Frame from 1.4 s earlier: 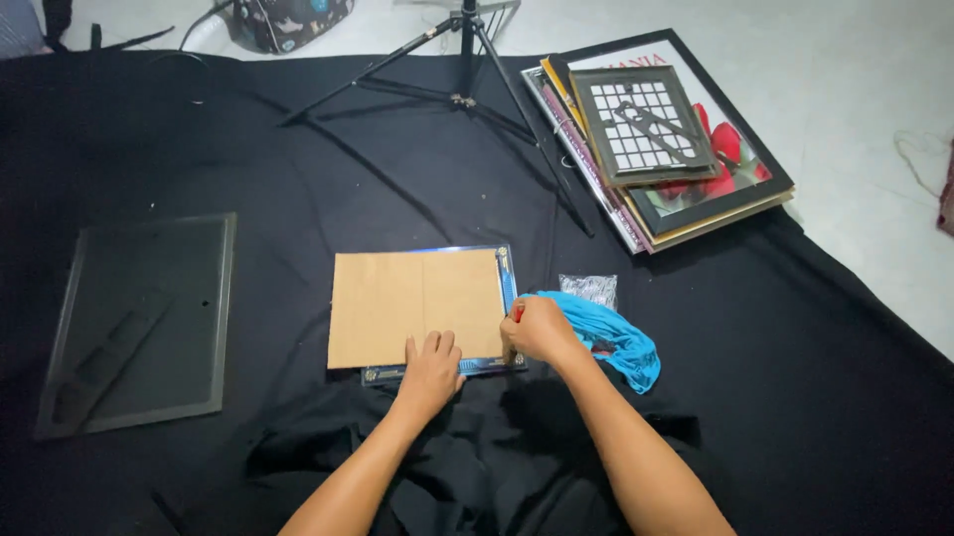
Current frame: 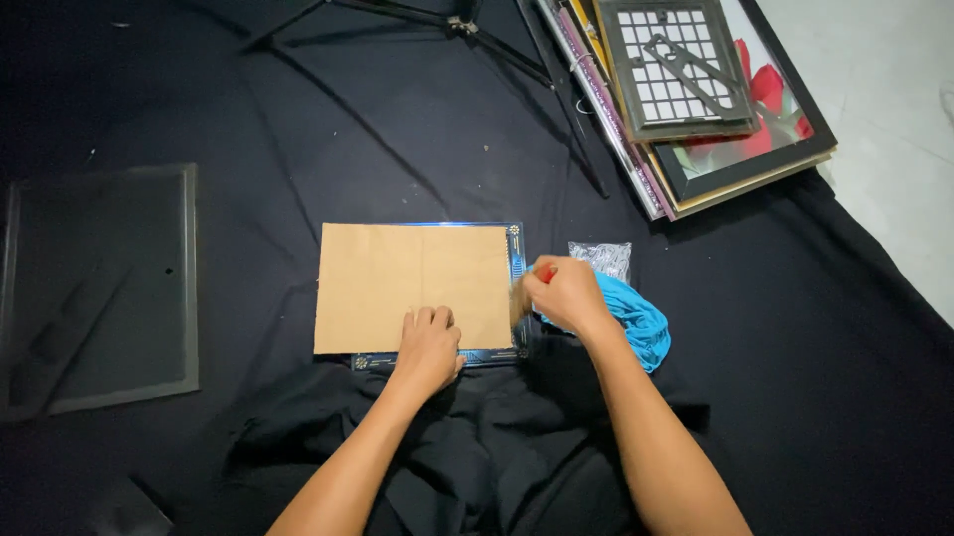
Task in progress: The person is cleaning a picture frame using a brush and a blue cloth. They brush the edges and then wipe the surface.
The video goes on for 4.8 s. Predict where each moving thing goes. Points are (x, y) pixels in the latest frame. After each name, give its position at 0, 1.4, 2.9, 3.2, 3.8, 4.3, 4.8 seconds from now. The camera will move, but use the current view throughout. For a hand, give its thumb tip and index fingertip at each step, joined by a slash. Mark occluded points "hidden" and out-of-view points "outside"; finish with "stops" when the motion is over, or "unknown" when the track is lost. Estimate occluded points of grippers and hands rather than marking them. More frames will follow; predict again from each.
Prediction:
paintbrush with red-tipped handle: (529, 292) (529, 255) (536, 255) (528, 305) (524, 327) (532, 302) (542, 307)
right hand: (530, 288)/(529, 294) (530, 257)/(529, 261) (541, 247)/(542, 255) (536, 288)/(534, 297) (525, 303)/(528, 311) (536, 295)/(536, 302) (544, 297)/(544, 303)

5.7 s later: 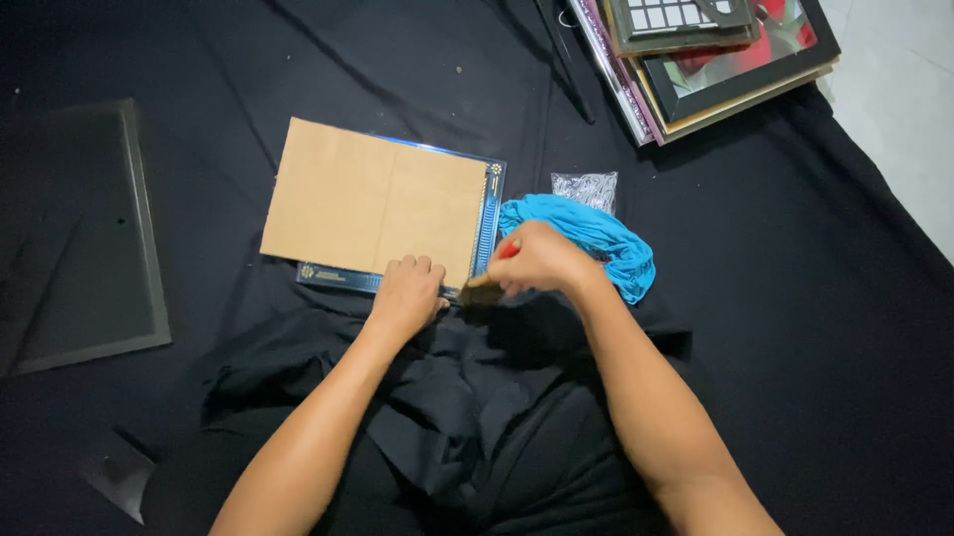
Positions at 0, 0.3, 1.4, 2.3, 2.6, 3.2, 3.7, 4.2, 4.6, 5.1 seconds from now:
paintbrush with red-tipped handle: (490, 277) (497, 219) (503, 177) (504, 163) (519, 161) (507, 184) (496, 219) (490, 243) (493, 219) (499, 239)
brown cardboard sheet: (377, 204) (369, 218) (371, 217) (374, 218) (374, 218) (374, 218) (361, 220) (331, 213) (341, 215) (373, 215)
left hand: (441, 304)/(435, 277) (444, 310)/(437, 283) (449, 313)/(446, 260) (452, 312)/(450, 260) (451, 311)/(450, 260) (450, 308)/(449, 260) (446, 284)/(413, 246) (411, 280)/(379, 235) (434, 292)/(412, 240) (403, 259)/(363, 208)
right hand: (497, 273)/(493, 275) (508, 218)/(503, 232) (516, 172)/(516, 194) (519, 160)/(512, 166) (535, 159)/(528, 160) (518, 175)/(513, 184) (510, 207)/(510, 229) (498, 228)/(501, 248) (504, 206)/(504, 232) (511, 219)/(510, 243)

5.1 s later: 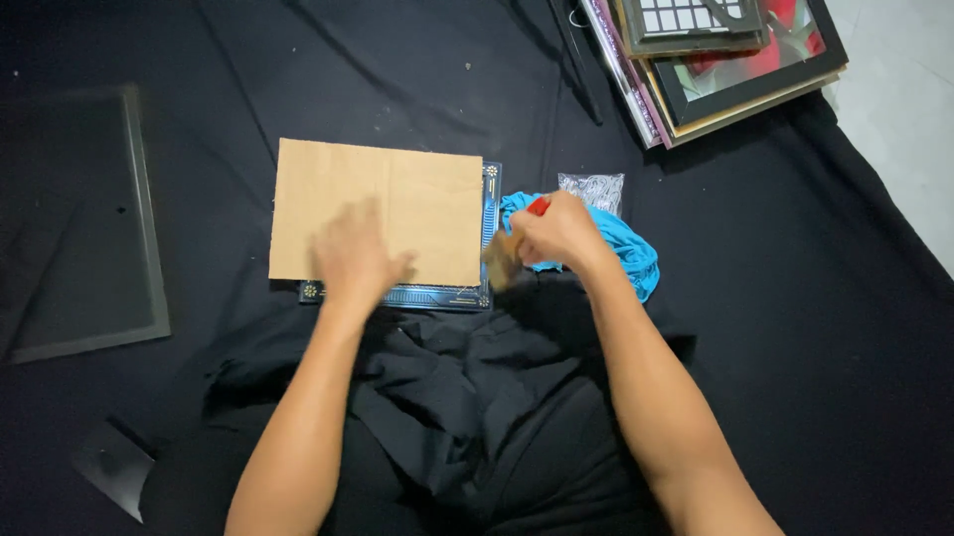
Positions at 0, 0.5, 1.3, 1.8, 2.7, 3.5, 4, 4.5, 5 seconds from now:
paintbrush with red-tipped handle: (514, 241) (503, 220) (566, 159) stops
blue cloth: (614, 243) (614, 243) (585, 248) (558, 255) (543, 253) stops
brown cardboard sheet: (379, 214) (378, 212) (361, 210) (356, 205) (370, 196) (368, 205) stops
left hand: (408, 259)/(369, 207) (395, 269)/(356, 206) (455, 296)/(441, 245) (449, 296)/(448, 248) (464, 310)/(456, 258) stops
right hand: (520, 221)/(518, 245) (514, 200)/(517, 219) (553, 208)/(569, 208) (481, 270)/(479, 257) (483, 305)/(484, 284) (483, 315)/(485, 285) (483, 330)/(500, 282) (486, 332)/(498, 281) (487, 301)/(482, 270)

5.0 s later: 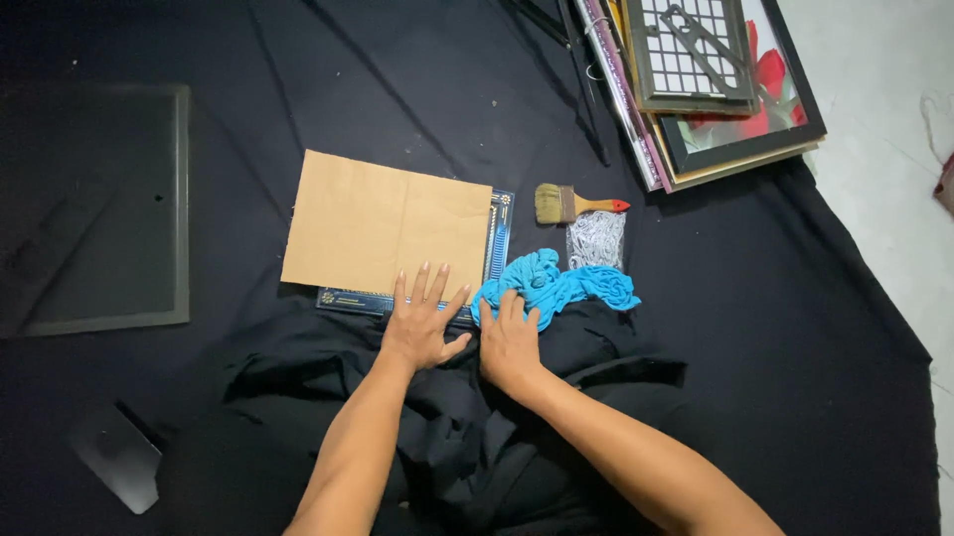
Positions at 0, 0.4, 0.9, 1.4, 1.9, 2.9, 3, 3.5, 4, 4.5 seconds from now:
blue cloth: (550, 286) (558, 283) (560, 279) (538, 260) (550, 283) (538, 283) (537, 276) (533, 279) (543, 254) (529, 270)
right hand: (490, 329)/(487, 299) (504, 302)/(490, 284) (501, 275)/(509, 278) (499, 212)/(502, 212) (492, 301)/(499, 301) (497, 316)/(488, 313) (501, 309)/(493, 309) (503, 313)/(487, 311) (512, 278)/(498, 262) (490, 314)/(489, 304)

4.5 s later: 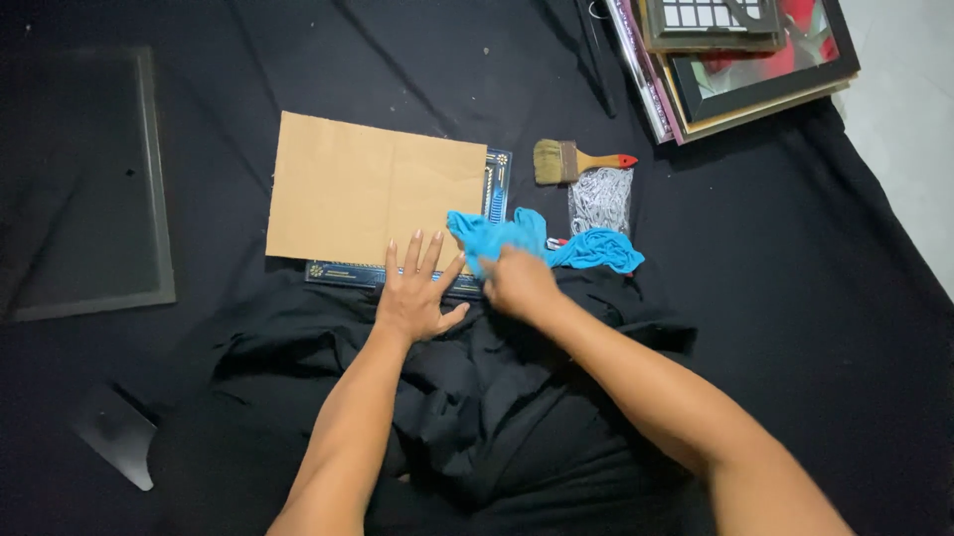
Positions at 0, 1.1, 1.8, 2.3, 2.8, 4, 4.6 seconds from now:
blue cloth: (531, 238) (527, 229) (527, 248) (534, 223) (551, 217) (554, 212) (535, 220)
right hand: (490, 287)/(489, 275) (495, 275)/(482, 255) (497, 300)/(486, 286) (491, 268)/(479, 245) (484, 246)/(483, 200) (474, 215)/(485, 222) (464, 245)/(465, 227)

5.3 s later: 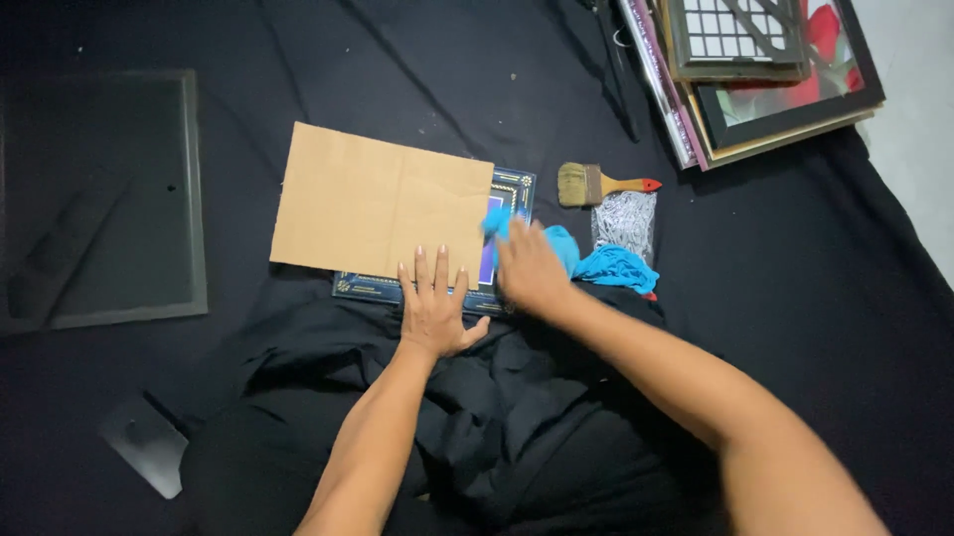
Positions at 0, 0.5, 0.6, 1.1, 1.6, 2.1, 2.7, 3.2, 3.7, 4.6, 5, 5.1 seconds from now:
paintbrush with red-tipped handle: (604, 185) (604, 185) (604, 185) (604, 185) (604, 185) (604, 188) (570, 224) (484, 266) (503, 253) (510, 251) (497, 259) (500, 263)
blue cloth: (563, 250) (553, 260) (566, 263) (572, 264) (611, 262) (577, 231) stops
right hand: (503, 265)/(497, 233) (503, 294)/(497, 273) (519, 267)/(509, 242) (513, 300)/(512, 291) (608, 232)/(619, 234) (614, 203)/(621, 189) (566, 212)/(569, 215) (494, 278)/(488, 271) (499, 267)/(500, 267) (506, 261)/(507, 268) stops

